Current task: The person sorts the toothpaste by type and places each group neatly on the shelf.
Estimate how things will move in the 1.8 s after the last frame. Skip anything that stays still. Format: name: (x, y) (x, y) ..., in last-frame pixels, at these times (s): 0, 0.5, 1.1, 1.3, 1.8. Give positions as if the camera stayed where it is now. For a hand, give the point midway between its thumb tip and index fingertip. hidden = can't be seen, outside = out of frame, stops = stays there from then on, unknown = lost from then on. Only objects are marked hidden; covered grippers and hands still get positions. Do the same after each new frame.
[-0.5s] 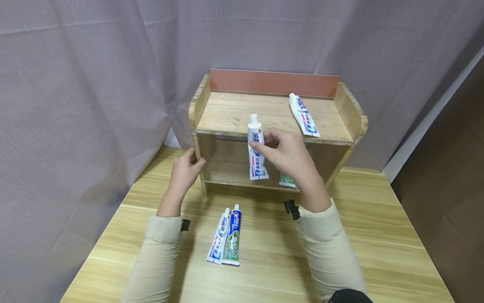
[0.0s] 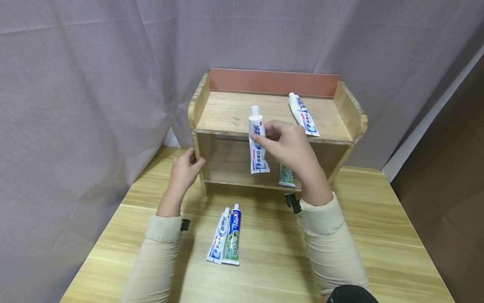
white toothpaste tube: (258, 141) (260, 132) (259, 119) (261, 113) (260, 112)
right hand: (265, 138) (267, 128) (267, 113) (268, 107) (266, 106)

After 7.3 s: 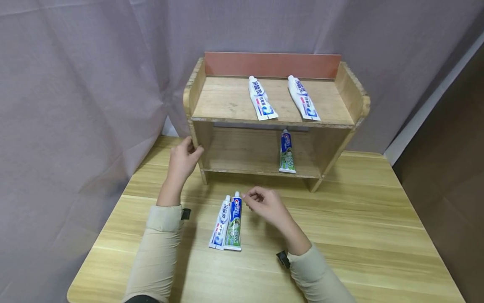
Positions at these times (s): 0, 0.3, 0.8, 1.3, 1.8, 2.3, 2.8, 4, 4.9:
blue and green toothpaste tube: (234, 222) (234, 222) (234, 222) (236, 221) (236, 220) (239, 220) (239, 219) (241, 218) (242, 213)
right hand: (252, 198) (249, 205) (247, 220) (245, 221) (245, 221) (246, 222) (246, 223) (247, 220) (251, 215)

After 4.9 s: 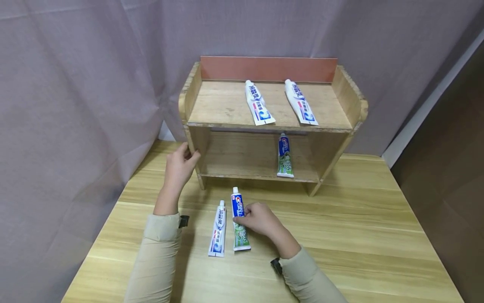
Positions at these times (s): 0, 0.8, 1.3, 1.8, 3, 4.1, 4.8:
blue and green toothpaste tube: (240, 220) (239, 220) (239, 218) (240, 216) (246, 202) (249, 192) (250, 186)
right hand: (249, 220) (247, 220) (247, 219) (249, 216) (254, 204) (258, 195) (261, 187)

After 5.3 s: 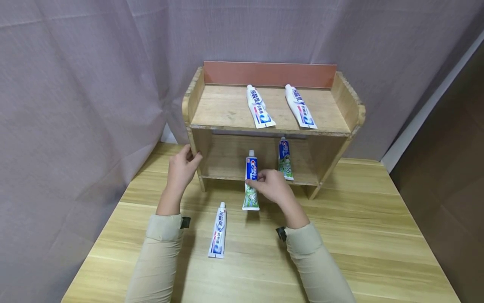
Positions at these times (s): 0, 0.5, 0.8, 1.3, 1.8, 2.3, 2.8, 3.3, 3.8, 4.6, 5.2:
blue and green toothpaste tube: (251, 181) (251, 174) (251, 170) (252, 164) (253, 159) stops
right hand: (262, 184) (262, 178) (262, 172) (260, 166) (261, 160) (266, 159) (265, 165) (262, 175) (261, 185) (251, 205) (244, 215)

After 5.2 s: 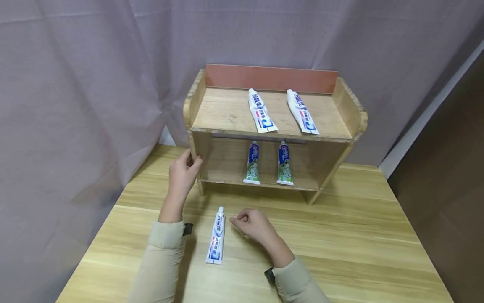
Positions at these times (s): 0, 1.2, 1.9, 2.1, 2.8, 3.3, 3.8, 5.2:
white toothpaste tube: (217, 236) (217, 236) (217, 234) (223, 234) (231, 225) (233, 217) (233, 213) (227, 191)
right hand: (243, 220) (231, 228) (228, 227) (229, 229) (237, 220) (240, 210) (240, 206) (234, 185)

